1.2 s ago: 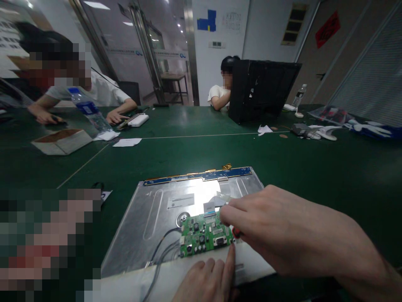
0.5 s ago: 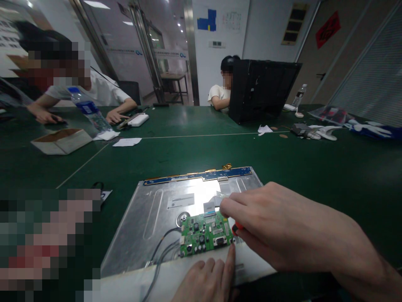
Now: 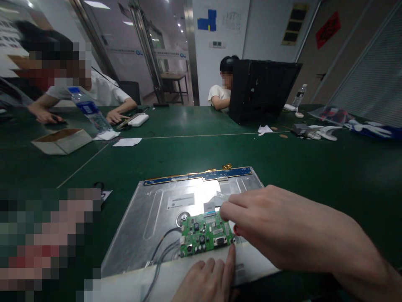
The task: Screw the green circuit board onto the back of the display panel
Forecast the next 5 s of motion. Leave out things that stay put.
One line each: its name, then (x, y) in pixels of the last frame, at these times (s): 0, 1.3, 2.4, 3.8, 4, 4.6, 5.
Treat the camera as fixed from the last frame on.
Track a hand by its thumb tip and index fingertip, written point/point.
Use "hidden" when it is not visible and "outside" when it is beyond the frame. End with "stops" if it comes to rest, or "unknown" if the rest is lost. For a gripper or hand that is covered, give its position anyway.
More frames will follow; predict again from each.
orange-handled screwdriver: (237, 229) hidden hidden (232, 232) (230, 225) (234, 213) (238, 214)
left hand: (231, 281)/(231, 253) (232, 280)/(231, 257) (230, 284)/(230, 258) (233, 287)/(234, 247) stops
right hand: (245, 229)/(240, 233) (249, 240)/(241, 245) (241, 232)/(233, 236) (223, 247)/(218, 238) (218, 238)/(216, 227) (241, 210)/(234, 192) (234, 207)/(241, 193)

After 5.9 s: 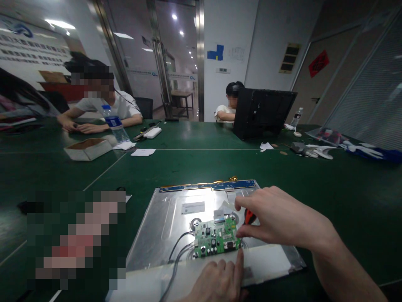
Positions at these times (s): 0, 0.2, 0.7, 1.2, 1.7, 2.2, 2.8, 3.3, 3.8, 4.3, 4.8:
orange-handled screwdriver: (247, 219) (249, 218) (249, 225) (250, 222) (249, 223) (249, 225) stops
right hand: (240, 230)/(243, 219) (239, 223)/(247, 224) (242, 229)/(243, 226) (246, 226)/(246, 224) (248, 226)/(245, 221) (249, 228)/(244, 223) (246, 236)/(244, 225) (249, 236)/(243, 228) (255, 231)/(244, 230) (254, 229)/(243, 227) (249, 236)/(242, 228)

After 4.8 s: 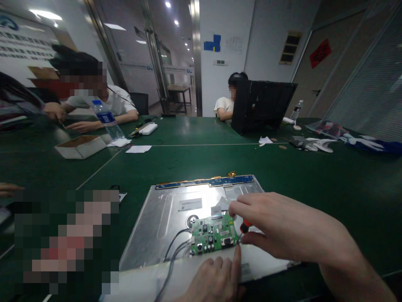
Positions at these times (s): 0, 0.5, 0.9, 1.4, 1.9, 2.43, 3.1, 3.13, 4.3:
orange-handled screwdriver: (245, 226) (244, 228) (245, 227) (245, 224) (247, 222) (254, 213) (281, 174) (285, 174) (268, 222)
metal-backed display panel: (202, 229) (202, 229) (202, 229) (202, 229) (202, 229) (202, 229) (202, 229) (202, 229) (216, 228)
left hand: (238, 288)/(239, 249) (237, 289)/(238, 251) (238, 289)/(238, 249) (237, 289)/(238, 250) (238, 287)/(239, 249) (239, 285)/(240, 254) (192, 244)/(194, 226) (185, 246)/(187, 227) (150, 270)/(157, 241)
right hand: (246, 235)/(238, 227) (258, 227)/(244, 234) (256, 227)/(242, 230) (252, 223)/(242, 226) (253, 225)/(247, 226) (256, 215)/(250, 214) (278, 179)/(275, 171) (281, 181)/(278, 174) (268, 222)/(264, 214)

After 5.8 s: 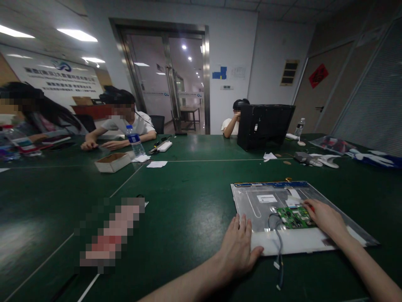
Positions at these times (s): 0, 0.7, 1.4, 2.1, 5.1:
orange-handled screwdriver: (306, 206) (330, 225) (318, 212) (309, 202) hidden
metal-backed display panel: (289, 214) (292, 214) (298, 211) (315, 210) (351, 194)
left hand: (264, 249)/(250, 221) (266, 246)/(253, 219) (284, 247)/(264, 216) (306, 255)/(283, 215) (271, 293)/(274, 278)
right hand: (305, 205)/(303, 204) (323, 224)/(318, 224) unknown

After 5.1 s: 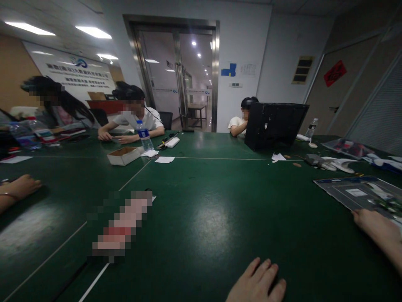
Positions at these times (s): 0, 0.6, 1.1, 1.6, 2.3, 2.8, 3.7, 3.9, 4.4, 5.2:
metal-backed display panel: (374, 201) (326, 221) (270, 237) (233, 242) (219, 243) stops
left hand: (282, 299)/(286, 284) (272, 284)/(266, 248) (238, 221)/(239, 209) (210, 219)/(214, 209) (196, 219)/(201, 213) (195, 225)/(200, 221) (192, 227)/(197, 222) (192, 229)/(197, 224) (194, 246)/(193, 242) (198, 225)/(196, 229)
right hand: (348, 206)/(354, 222) (278, 235)/(280, 235) (194, 294)/(203, 275) unknown

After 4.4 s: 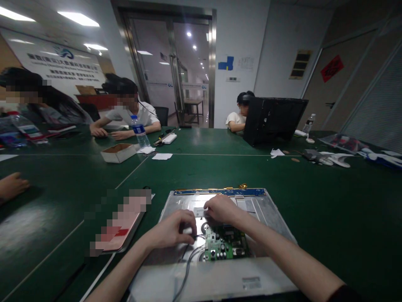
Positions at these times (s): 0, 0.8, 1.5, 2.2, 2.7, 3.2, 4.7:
green circuit board: (225, 243) (225, 243) (225, 243) (225, 243) (224, 229) (224, 227) (226, 242)
left hand: (197, 243)/(195, 240) (201, 222)/(198, 226) (208, 211)/(206, 213) (204, 233)/(203, 228) (203, 231)/(207, 227) (206, 233)/(208, 232) (206, 241)/(208, 230)
right hand: (205, 215)/(204, 206) (232, 203)/(230, 206) (233, 208)/(230, 210) (251, 240)/(235, 229) (246, 229)/(245, 232) (245, 224)/(236, 223) (245, 238)/(235, 224)

